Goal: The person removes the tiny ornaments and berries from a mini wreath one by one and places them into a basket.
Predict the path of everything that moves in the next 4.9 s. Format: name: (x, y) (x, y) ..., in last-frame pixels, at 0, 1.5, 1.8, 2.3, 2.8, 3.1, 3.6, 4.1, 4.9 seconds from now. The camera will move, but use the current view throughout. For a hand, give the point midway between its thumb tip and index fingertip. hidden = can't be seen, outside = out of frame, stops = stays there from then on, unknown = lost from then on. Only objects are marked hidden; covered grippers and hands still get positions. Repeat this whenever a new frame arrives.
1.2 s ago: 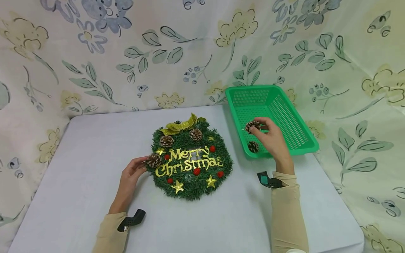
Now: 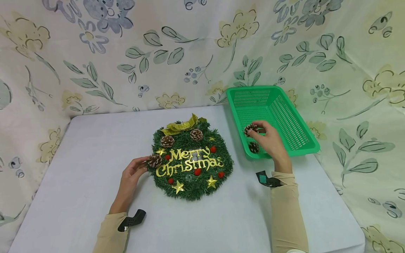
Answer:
right hand: (251, 126) (252, 128) (252, 127) (250, 124) (243, 123) (234, 117) (220, 111) (209, 114) (200, 123)

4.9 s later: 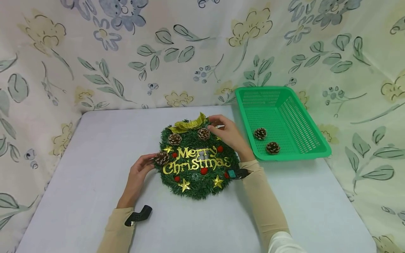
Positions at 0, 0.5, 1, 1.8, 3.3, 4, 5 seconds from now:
right hand: (208, 123) (204, 126) (203, 129) (201, 132) stops

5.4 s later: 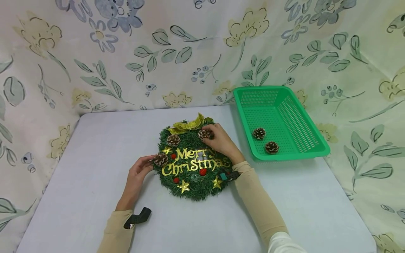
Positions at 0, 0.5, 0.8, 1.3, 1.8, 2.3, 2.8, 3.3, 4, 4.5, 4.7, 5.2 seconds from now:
pine cone with white tips: (204, 134) (205, 133) (205, 132) (208, 130) (210, 127) (214, 125) (220, 123) (227, 120) (234, 117) (239, 116) (243, 115) (251, 114)
right hand: (201, 134) (203, 132) (203, 132) (205, 129) (208, 126) (212, 123) (218, 120) (225, 117) (232, 115) (238, 113) (241, 113) (250, 111)

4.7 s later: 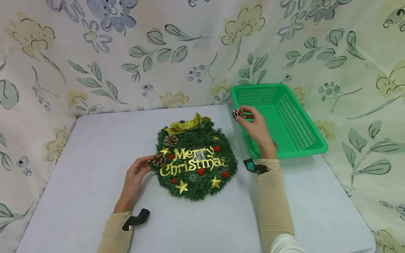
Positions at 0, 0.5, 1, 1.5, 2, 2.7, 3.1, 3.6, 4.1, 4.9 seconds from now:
pine cone with white tips: (239, 114) (247, 113) (251, 113) (252, 117) (253, 119) (252, 119) (251, 118) (251, 138) stops
right hand: (238, 112) (247, 110) (252, 110) (253, 113) (253, 116) (253, 116) (252, 116) (252, 115) (251, 114) (238, 113)

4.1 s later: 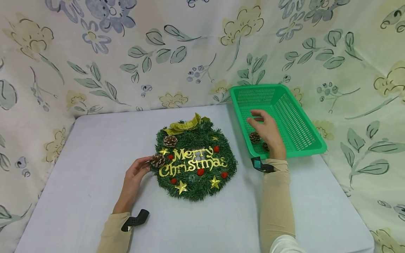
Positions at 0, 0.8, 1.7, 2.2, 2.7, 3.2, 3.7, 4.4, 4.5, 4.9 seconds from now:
right hand: (250, 115) (237, 114) (223, 114) (204, 113) (180, 115) (163, 126) (150, 143) (147, 153) (147, 154) (147, 158)

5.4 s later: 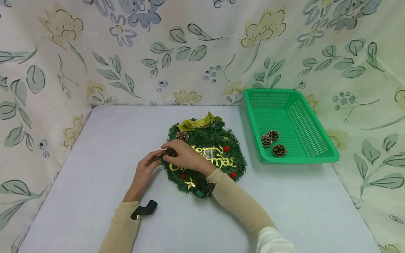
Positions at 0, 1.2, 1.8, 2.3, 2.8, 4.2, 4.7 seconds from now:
pine cone with white tips: (170, 153) (170, 153) (173, 150) (173, 150) (178, 149) (200, 143) (205, 137)
right hand: (161, 154) (164, 155) (166, 152) (165, 151) (170, 152) (192, 144) (197, 138)

